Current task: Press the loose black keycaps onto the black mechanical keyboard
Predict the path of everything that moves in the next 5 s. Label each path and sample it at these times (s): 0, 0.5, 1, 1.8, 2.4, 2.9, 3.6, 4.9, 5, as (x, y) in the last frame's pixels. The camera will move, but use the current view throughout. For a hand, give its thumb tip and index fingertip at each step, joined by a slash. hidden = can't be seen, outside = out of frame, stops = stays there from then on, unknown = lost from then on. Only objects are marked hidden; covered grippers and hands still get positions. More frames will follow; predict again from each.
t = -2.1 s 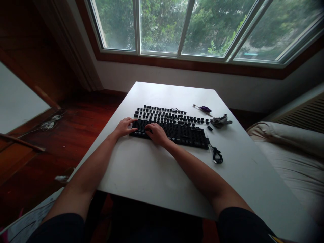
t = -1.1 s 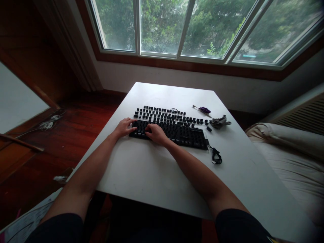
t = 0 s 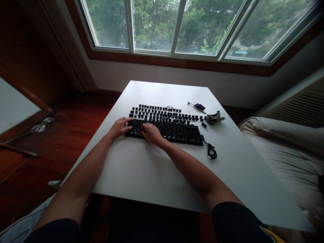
black keycap: (145, 119) (145, 119) (145, 119) (142, 116) (141, 121) (139, 129) (141, 129) hidden hidden
right hand: (142, 132)/(142, 130) (139, 138)/(140, 131) (140, 138)/(139, 130) (145, 117)/(142, 119) (143, 123)/(140, 124) (143, 131)/(139, 130) (143, 130)/(140, 128) (140, 139)/(139, 127) (140, 140)/(139, 129)

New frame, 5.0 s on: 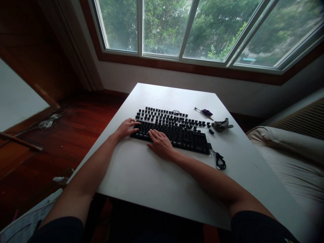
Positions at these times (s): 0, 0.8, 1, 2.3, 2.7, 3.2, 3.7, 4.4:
black keycap: (154, 122) (154, 122) (154, 122) (156, 120) (155, 133) stops
left hand: (138, 129)/(140, 124) (148, 134)/(150, 130) (153, 138)/(153, 137) (152, 138)/(152, 136) (151, 139)/(151, 136) (151, 136)/(151, 134) (150, 137)/(150, 134) (153, 140)/(157, 136)
right hand: (148, 143)/(148, 132) (153, 139)/(152, 133) (160, 127)/(160, 128) (157, 121)/(156, 120) (156, 134)/(155, 134) (154, 133)/(153, 133) (155, 132)/(153, 132) (167, 123)/(166, 123)

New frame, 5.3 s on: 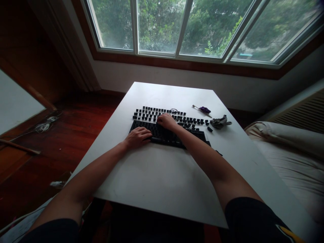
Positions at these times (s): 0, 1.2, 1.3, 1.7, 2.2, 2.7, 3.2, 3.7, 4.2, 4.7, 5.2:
black keycap: (157, 121) (154, 134) (154, 134) (154, 135) stops
right hand: (159, 122)/(157, 122) (155, 135)/(153, 134) (155, 135)/(154, 134) (155, 134)/(153, 134) (155, 137)/(153, 135) (156, 136)/(155, 135) (156, 137)/(155, 136) (157, 135)/(155, 134) (159, 145)/(156, 137) (158, 145)/(155, 138) (169, 134)/(167, 131)

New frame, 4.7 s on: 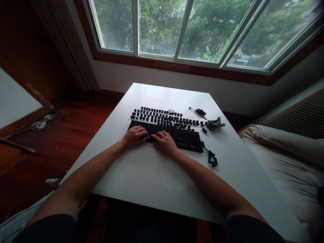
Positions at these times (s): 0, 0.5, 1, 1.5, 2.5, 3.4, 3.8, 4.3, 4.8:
black keycap: (158, 122) (158, 122) (158, 122) (158, 122) (155, 134) stops
left hand: (147, 138)/(148, 135) (146, 139)/(149, 135) (148, 142)/(152, 136) (146, 143)/(151, 136) (146, 140)/(150, 136) (147, 137)/(150, 135) (147, 136)/(150, 135) (152, 143)/(157, 136) (150, 140)/(151, 137)
right hand: (154, 142)/(151, 136) (164, 133)/(163, 130) (164, 127)/(163, 126) (158, 123)/(158, 123) (156, 135)/(154, 135) (155, 135)/(156, 135) (156, 135)/(156, 135) (168, 123)/(168, 125) (162, 123)/(163, 123)

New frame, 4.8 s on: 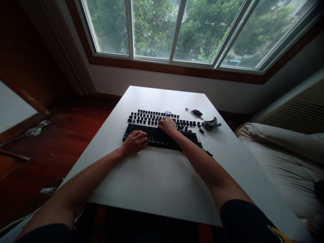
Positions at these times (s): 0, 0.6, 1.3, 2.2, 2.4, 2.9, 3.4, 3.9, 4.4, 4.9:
black keycap: (159, 125) (158, 130) (156, 138) (158, 139) (160, 140) (160, 140) hidden hidden hidden hidden
black keycap: hidden hidden (163, 125) (163, 125) (163, 125) (163, 125) (166, 126) (167, 124) (169, 130) (165, 138)
left hand: (146, 143)/(148, 141) (145, 141)/(148, 139) (147, 143)/(150, 139) (150, 147)/(154, 140) (153, 148)/(159, 141) (161, 131)/(166, 129) (165, 128)/(167, 129) (166, 124)/(170, 125) (164, 134)/(170, 132) (163, 139)/(167, 140)
right hand: (159, 126)/(159, 126) (159, 132)/(157, 131) (156, 139)/(156, 139) (159, 137)/(159, 138) (166, 137)/(166, 138) (182, 143)/(180, 144) stops

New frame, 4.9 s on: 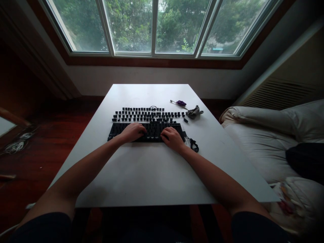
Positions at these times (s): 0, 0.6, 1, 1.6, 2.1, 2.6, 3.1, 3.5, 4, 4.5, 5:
left hand: (142, 134)/(147, 133) (144, 134)/(147, 134) (144, 134)/(147, 134) (145, 134)/(146, 133) (144, 135)/(147, 134) (145, 135)/(147, 135) (145, 136)/(147, 133) (145, 140)/(147, 136) (146, 141)/(148, 137) (150, 121)/(154, 121) (153, 121)/(155, 122)

